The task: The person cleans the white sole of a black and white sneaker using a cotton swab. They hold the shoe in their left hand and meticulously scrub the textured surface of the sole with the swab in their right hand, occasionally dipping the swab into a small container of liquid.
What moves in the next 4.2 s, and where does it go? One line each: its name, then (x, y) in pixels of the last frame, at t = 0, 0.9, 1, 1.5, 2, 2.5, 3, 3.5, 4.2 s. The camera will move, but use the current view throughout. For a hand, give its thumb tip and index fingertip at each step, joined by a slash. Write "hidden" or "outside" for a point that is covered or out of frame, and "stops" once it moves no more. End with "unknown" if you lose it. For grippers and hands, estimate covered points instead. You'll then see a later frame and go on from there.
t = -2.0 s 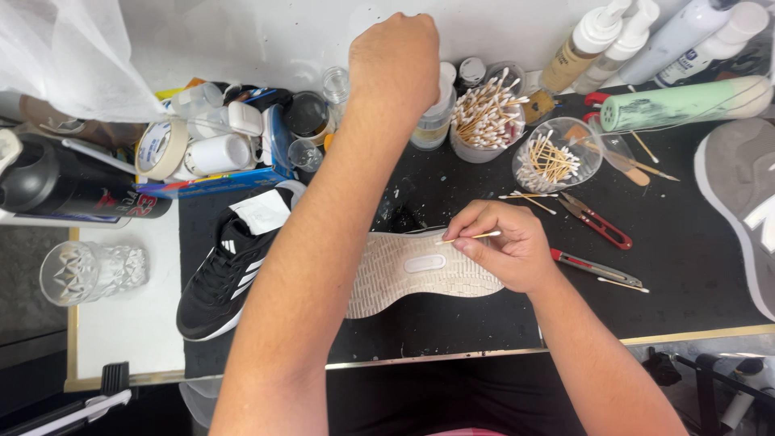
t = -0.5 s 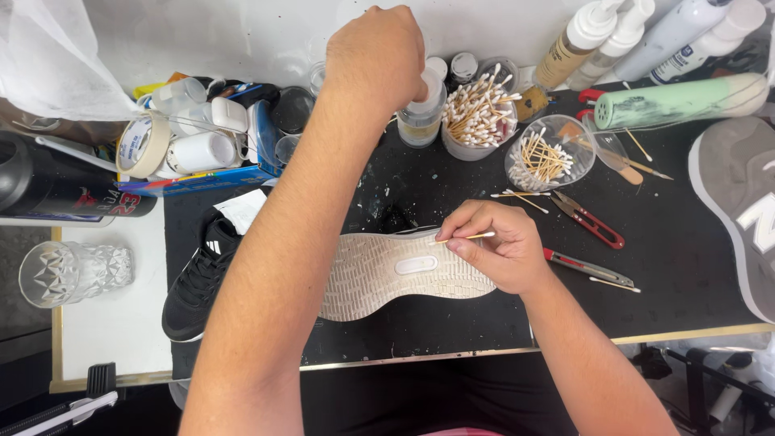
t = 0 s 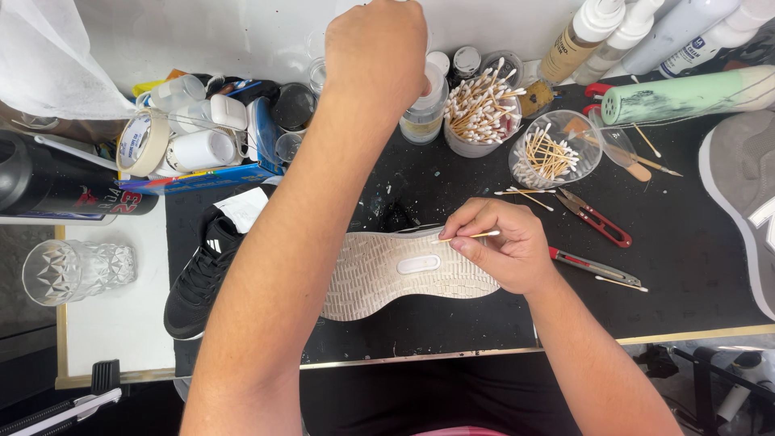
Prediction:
wooden cotton swab: (469, 236) (471, 231) (473, 229) (466, 199) (471, 77) (451, 153) (447, 240) (445, 247) (439, 248)
left hand: (415, 84)/(396, 46) (350, 178)/(350, 174) (346, 180)/(355, 178) (282, 279)/(318, 229) (266, 295)/(320, 240) (267, 290)/(321, 239) (285, 311)/(319, 240) (300, 309)/(318, 236) (299, 308)/(316, 238)
right hand: (457, 243)/(467, 241) (458, 236)/(468, 232) (459, 235)/(469, 231) (456, 201)/(466, 200) (457, 74)/(470, 80) (444, 155)/(455, 156) (437, 245)/(445, 243) (429, 251)/(439, 251) (424, 252)/(436, 254)

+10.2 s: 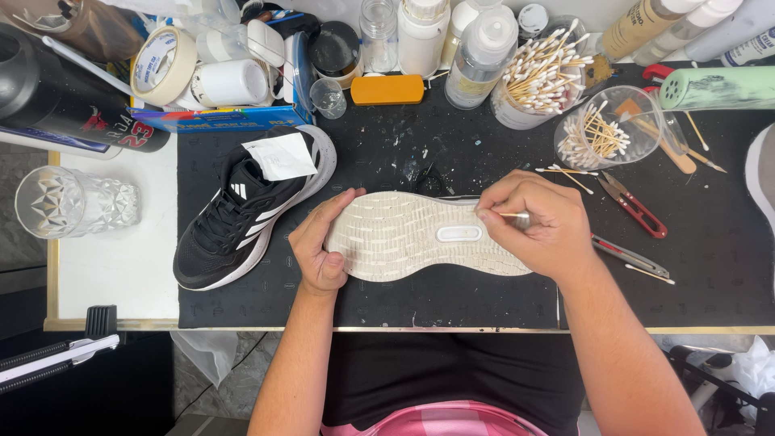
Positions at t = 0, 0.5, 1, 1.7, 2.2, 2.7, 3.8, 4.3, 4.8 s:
wooden cotton swab: (501, 214) (503, 212) (505, 210) (518, 231) (514, 223) (513, 224) (545, 155) (547, 19) (536, 177)
right hand: (482, 214)/(502, 220) (483, 211)/(501, 217) (485, 209)/(508, 216) (502, 225)/(520, 230) (493, 218)/(511, 225) (492, 219)/(509, 228) (533, 158)/(549, 152) (522, 22)/(542, 19) (525, 182)/(540, 173)

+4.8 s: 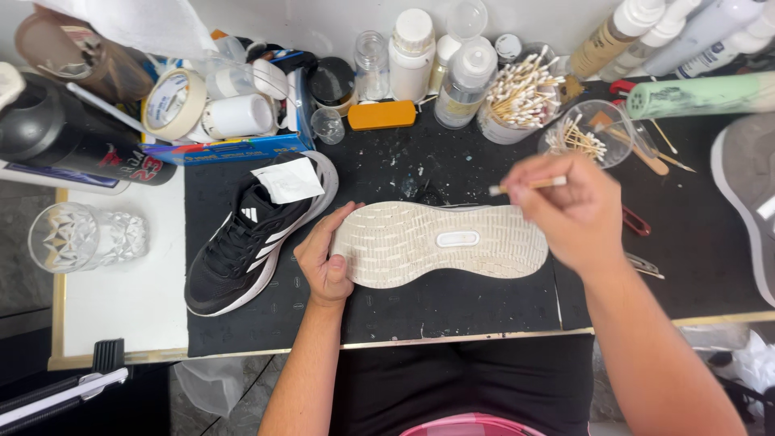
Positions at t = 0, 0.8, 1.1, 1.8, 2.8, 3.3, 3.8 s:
wooden cotton swab: (528, 185) (507, 222) (507, 225) (508, 227) (510, 221) (513, 217) (518, 218)
right hand: (518, 190)/(531, 181) (492, 223)/(507, 226) (491, 224)/(506, 226) (490, 226)/(509, 232) (494, 219)/(509, 224) (496, 215)/(511, 222) (503, 217)/(517, 222)

